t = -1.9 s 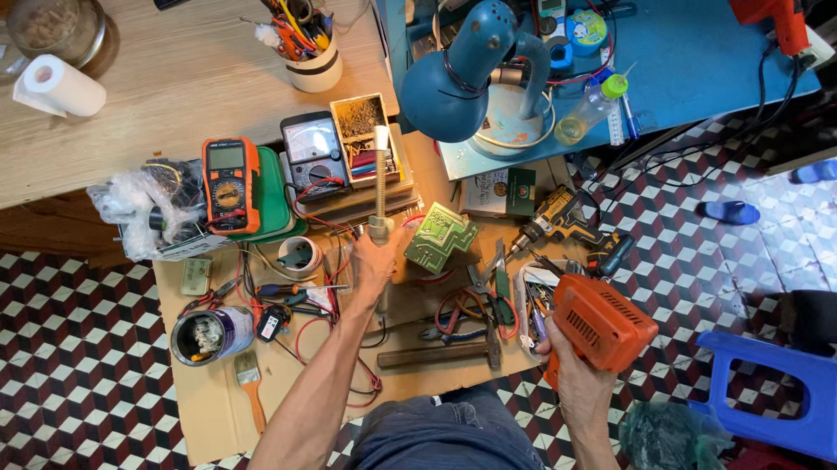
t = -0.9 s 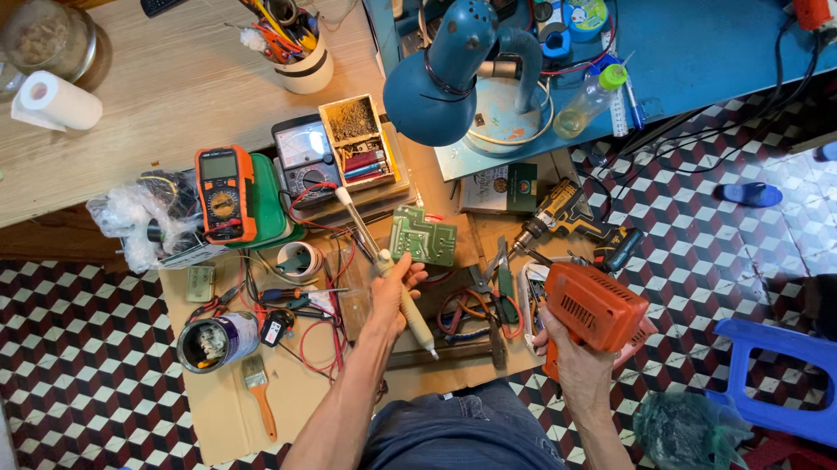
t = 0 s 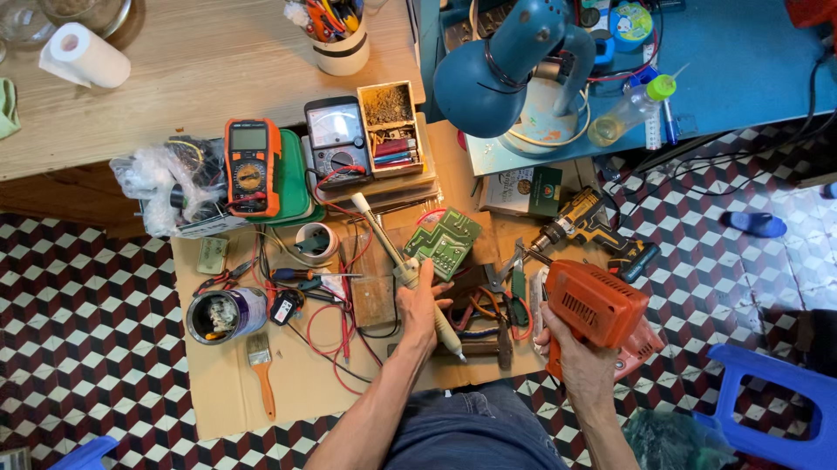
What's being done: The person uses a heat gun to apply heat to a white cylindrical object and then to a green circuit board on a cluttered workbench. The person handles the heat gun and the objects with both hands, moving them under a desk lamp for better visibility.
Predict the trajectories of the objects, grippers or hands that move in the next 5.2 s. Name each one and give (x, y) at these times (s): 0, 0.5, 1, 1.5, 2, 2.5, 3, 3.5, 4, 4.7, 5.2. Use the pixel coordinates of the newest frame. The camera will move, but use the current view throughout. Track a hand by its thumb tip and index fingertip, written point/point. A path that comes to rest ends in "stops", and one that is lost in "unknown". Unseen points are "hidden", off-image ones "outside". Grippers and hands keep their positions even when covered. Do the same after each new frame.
long beige desoldering pump with white cap: (409, 274) (376, 245) (375, 229) (350, 218) stops
orange soldering gun: (591, 305) (571, 292) (569, 289) (532, 262) (522, 252) stops
left hand: (426, 264)/(428, 267) (394, 248)/(379, 236) (402, 233)/(387, 207) (364, 199)/(366, 190) (348, 190)/(365, 196) (370, 189)/(371, 205) stops
right hand: (549, 313)/(551, 303) (526, 304)/(534, 289) (526, 302)/(527, 291) (498, 280)/(500, 275) (494, 272)/(496, 270) stops

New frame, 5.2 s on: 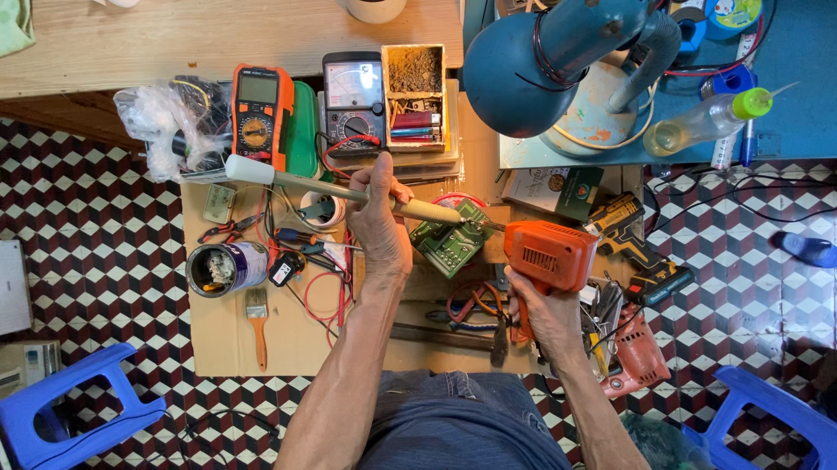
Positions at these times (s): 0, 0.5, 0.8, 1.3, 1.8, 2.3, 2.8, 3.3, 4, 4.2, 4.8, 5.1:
long beige desoldering pump with white cap: (358, 197) (360, 198) (359, 198) (358, 199) (361, 200) (379, 248) (376, 256) (317, 243) (318, 244) (277, 240) (444, 340) (465, 349)
orange soldering gun: (548, 258) (548, 258) (549, 257) (549, 256) (548, 256) (548, 255) (549, 257) (602, 285) (571, 285) (570, 289) (601, 294) (628, 335)
left hand: (383, 164)/(380, 183) (383, 165)/(383, 185) (383, 166)/(383, 187) (383, 168)/(382, 186) (389, 168)/(389, 186) (414, 210)/(405, 224) (412, 216)/(406, 230) (329, 209)/(327, 218) (292, 222)/(306, 212) (289, 222)/(279, 205) (443, 337)/(479, 315) (452, 341)/(463, 331)
right hand: (509, 273)/(512, 272) (510, 272)/(511, 273) (510, 271)/(512, 269) (510, 272)/(513, 268) (509, 271)/(513, 268) (510, 271)/(513, 272) (513, 274)/(516, 267) (556, 289)/(558, 271) (522, 300)/(525, 290) (520, 307)/(521, 291) (544, 318)/(549, 295) (563, 349)/(563, 325)

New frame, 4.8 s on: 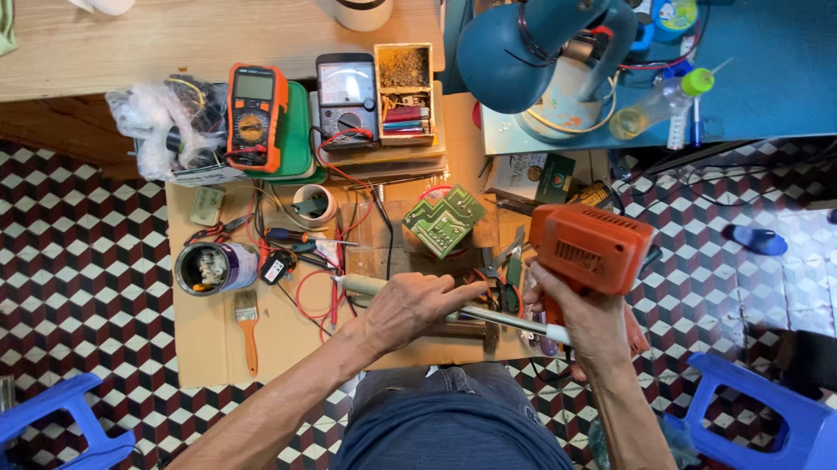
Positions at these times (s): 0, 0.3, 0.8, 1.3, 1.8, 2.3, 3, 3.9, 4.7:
long beige desoldering pump with white cap: (451, 308) (471, 312) (498, 344) (501, 344) (493, 332) (500, 318) (342, 230) (360, 164) (363, 175)
orange soldering gun: (588, 251) (613, 286) (611, 319) (601, 319) (585, 307) (582, 297) (587, 279) (545, 252) (538, 251)
left hand: (449, 307)/(484, 281) (459, 307)/(470, 294) (514, 342)/(505, 334) (516, 363)/(514, 355) (514, 342)/(511, 338) (518, 329)/(515, 323) (369, 235)/(358, 220) (380, 145)/(376, 144) (392, 155)/(384, 162)
right hand: (542, 274)/(544, 258) (559, 302)/(558, 285) (568, 325)/(559, 304) (561, 325)/(559, 313) (548, 317)/(550, 307) (544, 304)/(553, 292) (540, 288)/(539, 279) (510, 264)/(510, 262) (507, 264)/(507, 264)

